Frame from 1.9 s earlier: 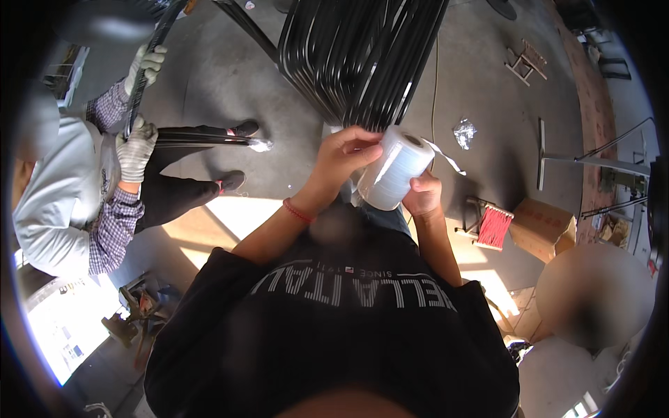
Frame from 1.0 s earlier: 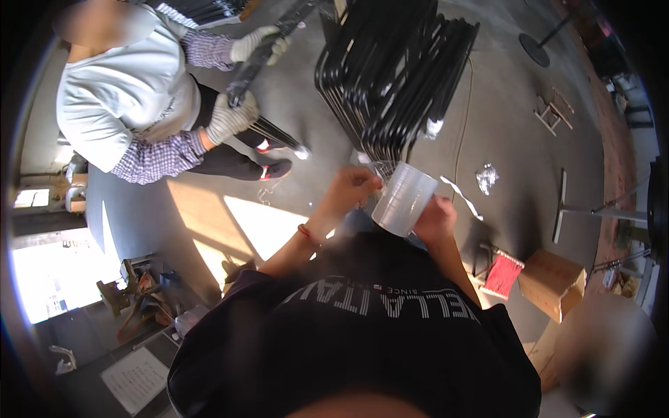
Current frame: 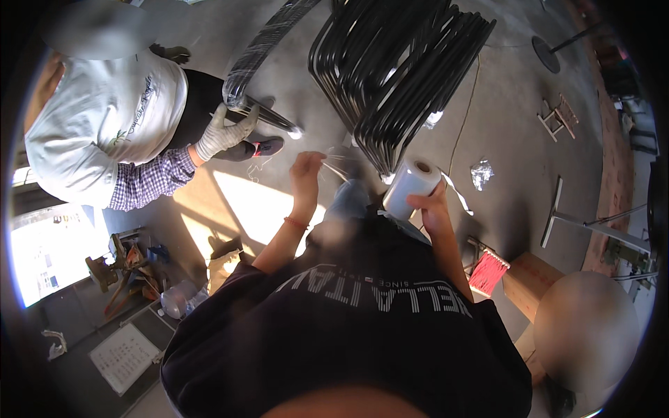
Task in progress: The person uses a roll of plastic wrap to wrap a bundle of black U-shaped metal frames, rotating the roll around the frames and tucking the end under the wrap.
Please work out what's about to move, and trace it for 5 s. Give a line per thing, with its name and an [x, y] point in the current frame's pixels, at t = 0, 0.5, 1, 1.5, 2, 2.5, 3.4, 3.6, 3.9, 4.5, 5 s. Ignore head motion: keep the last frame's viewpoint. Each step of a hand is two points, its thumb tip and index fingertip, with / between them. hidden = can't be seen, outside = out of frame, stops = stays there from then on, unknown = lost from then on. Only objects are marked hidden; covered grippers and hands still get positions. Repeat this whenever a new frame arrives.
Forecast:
roll of clear plastic wrap: [411, 188] [437, 133] [412, 136] [403, 145] [410, 148] [410, 151] [427, 229] [426, 223] [377, 243] [445, 205] [445, 199]
bundle of black U-shaped metal frames: [429, 82] [433, 94] [456, 123] [466, 123] [463, 145] [469, 162] [460, 143] [459, 143] [449, 143] [445, 130] [445, 130]
left hand: [318, 156]/[325, 157] [369, 132]/[375, 138] [404, 157]/[398, 143] [417, 156]/[396, 131] [421, 169]/[406, 134] [418, 163]/[415, 130] [430, 238]/[449, 204] [430, 228]/[448, 197] [371, 251]/[403, 233] [446, 209]/[460, 179] [449, 214]/[457, 175]
right hand: [408, 197]/[417, 165] [422, 139]/[430, 120] [437, 141]/[423, 129] [440, 144]/[436, 138] [402, 173]/[453, 190] [426, 184]/[456, 198] [413, 190]/[434, 189] [411, 188]/[433, 185] [403, 174]/[438, 170] [475, 225]/[458, 184] [430, 210]/[460, 185]

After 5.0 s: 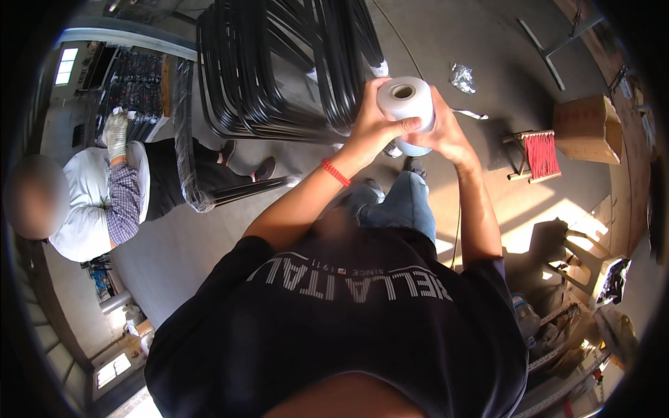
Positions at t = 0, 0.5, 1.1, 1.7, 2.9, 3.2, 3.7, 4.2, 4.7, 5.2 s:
roll of clear plastic wrap: [408, 113] [423, 107] [413, 97] [419, 118] [377, 88] [355, 97] [318, 114] [319, 154] [411, 116] [461, 123]
bundle of black U-shaped metal frames: [343, 57] [343, 57] [343, 57] [343, 57] [343, 52] [361, 43] [361, 43] [343, 33] [372, 41] [402, 39]
left hand: [420, 122]/[396, 82] [412, 114]/[410, 79] [398, 123]/[399, 77] [405, 129]/[414, 86] [337, 68]/[358, 73] [347, 94]/[333, 66] [343, 126]/[309, 111] [348, 158]/[302, 146] [432, 149]/[387, 109] [409, 56]/[426, 64]
right hand: [405, 137]/[412, 89] [430, 110]/[437, 84] [401, 91]/[421, 78] [429, 109]/[411, 98] [371, 82]/[360, 80] [342, 94]/[327, 86] [347, 88]/[335, 81] [379, 50]/[339, 80] [410, 132]/[395, 89] [484, 107]/[443, 82]

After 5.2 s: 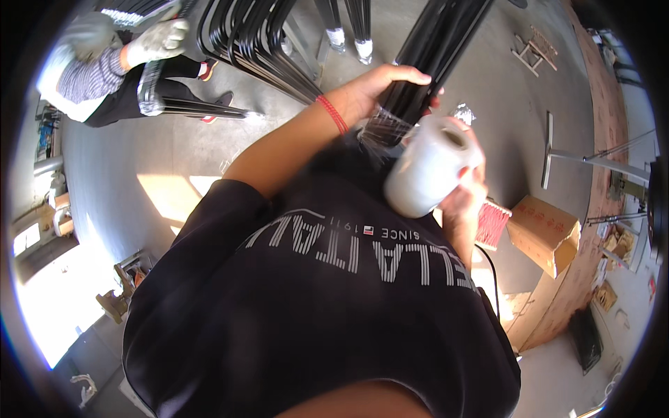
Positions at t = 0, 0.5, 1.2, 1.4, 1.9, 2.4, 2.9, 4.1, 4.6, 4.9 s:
roll of clear plastic wrap: [430, 167] [331, 74] [390, 61] [418, 69] [469, 98] [333, 62] [344, 52] [379, 70] outside outside
bundle of black U-shaped metal frames: [432, 57] [404, 42] [404, 42] [404, 42] [416, 20] [397, 3] [397, 3] [440, 38] [421, 25] [421, 25]
left hand: [426, 76]/[437, 92] [340, 50]/[326, 34] [391, 75]/[347, 42] [397, 70]/[384, 54] [424, 12]/[445, 37] [334, 16]/outside [344, 51]/[338, 39] outside/[461, 21] outside [444, 1]/outside
right hand: [461, 169]/[440, 119] [353, 44]/[329, 52] [448, 58]/[421, 65] [430, 37]/[408, 39] [491, 78]/[460, 72] [357, 45]/[337, 43] [356, 43]/[333, 44] [413, 51]/[395, 45] [410, 25]/[399, 22] outside

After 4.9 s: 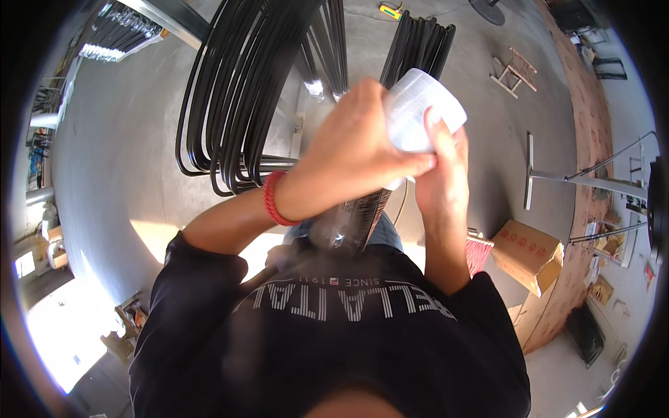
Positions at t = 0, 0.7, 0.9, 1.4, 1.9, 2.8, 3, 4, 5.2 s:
roll of clear plastic wrap: [420, 120] [355, 142] [338, 80] [393, 47] [471, 98] [345, 62] [341, 32] [476, 88] [381, 64]
bundle of black U-shaped metal frames: [382, 188] [413, 134] [376, 114] [376, 114] [408, 133] [391, 117] [391, 117] [425, 106] [450, 46]
left hand: [418, 156]/[382, 109] [444, 79]/[436, 98] [358, 65]/[333, 36] [393, 77]/[352, 50] [431, 42]/[446, 58] [357, 57]/[347, 57] [360, 43]/[341, 31] [434, 44]/[442, 58] [394, 56]/[391, 69]
right hand: [446, 107]/[428, 98] [384, 111]/[360, 108] [364, 66]/[331, 63] [452, 99]/[432, 98] [498, 78]/[465, 70] [373, 47]/[338, 44] [376, 84]/[360, 77] [500, 78]/[479, 69] [411, 77]/[399, 74]

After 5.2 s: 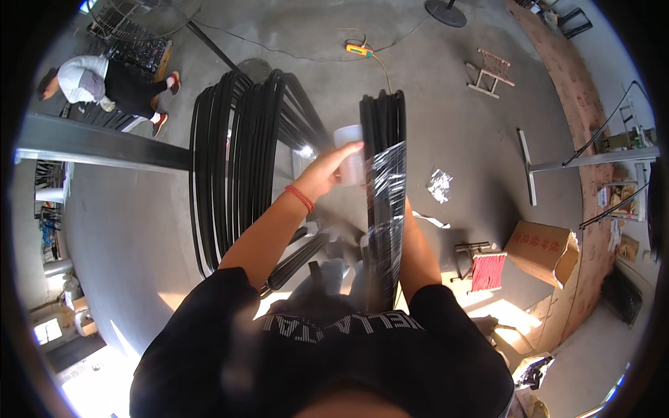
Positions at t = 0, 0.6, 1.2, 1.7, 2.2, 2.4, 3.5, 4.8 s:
roll of clear plastic wrap: [350, 155] [383, 134] [360, 157] [360, 138] [362, 102] [385, 88] [341, 136] [407, 160]
bundle of black U-shaped metal frames: [386, 193] [386, 193] [393, 189] [396, 184] stops
left hand: [360, 145]/[362, 151] [365, 67]/[372, 103] [414, 85]/[415, 109] [369, 127]/[355, 123] [378, 83]/[349, 71] [369, 54]/[379, 59] [344, 118]/[350, 130] [380, 104]/[380, 110]
right hand: [379, 163]/[368, 163] [372, 130]/[394, 112] [397, 155]/[387, 151] [413, 147]/[405, 144] [407, 100]/[408, 99] [382, 81]/[381, 86] [371, 147]/[363, 154] [416, 143]/[409, 150]

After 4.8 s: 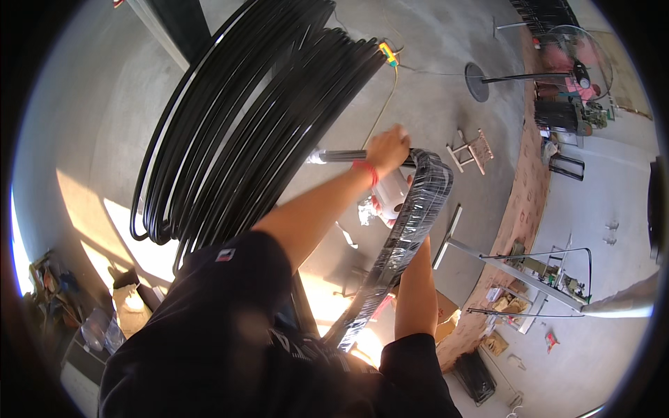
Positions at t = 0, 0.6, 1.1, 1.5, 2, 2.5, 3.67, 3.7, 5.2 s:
roll of clear plastic wrap: [391, 195] [367, 156] [397, 100] [463, 153] [369, 175] [370, 121] [378, 157] [376, 157] [358, 123]
bundle of black U-shaped metal frames: [406, 238] [406, 238] [406, 238] [407, 215] [391, 223] [391, 223] [391, 223] [391, 223] [378, 240]
left hand: [412, 139]/[402, 140] [370, 133]/[375, 146] [376, 92]/[385, 114] [393, 117]/[405, 135] [366, 161]/[359, 180] [353, 83]/[366, 87] [373, 149]/[369, 166] [379, 153]/[377, 174] [321, 100]/[357, 92]
right hand: [409, 188]/[398, 188] [442, 122]/[438, 126] [397, 80]/[394, 91] [456, 129]/[447, 136] [404, 164]/[386, 162] [434, 111]/[439, 124] [395, 158]/[383, 159] [396, 158]/[384, 159] [424, 128]/[405, 132]

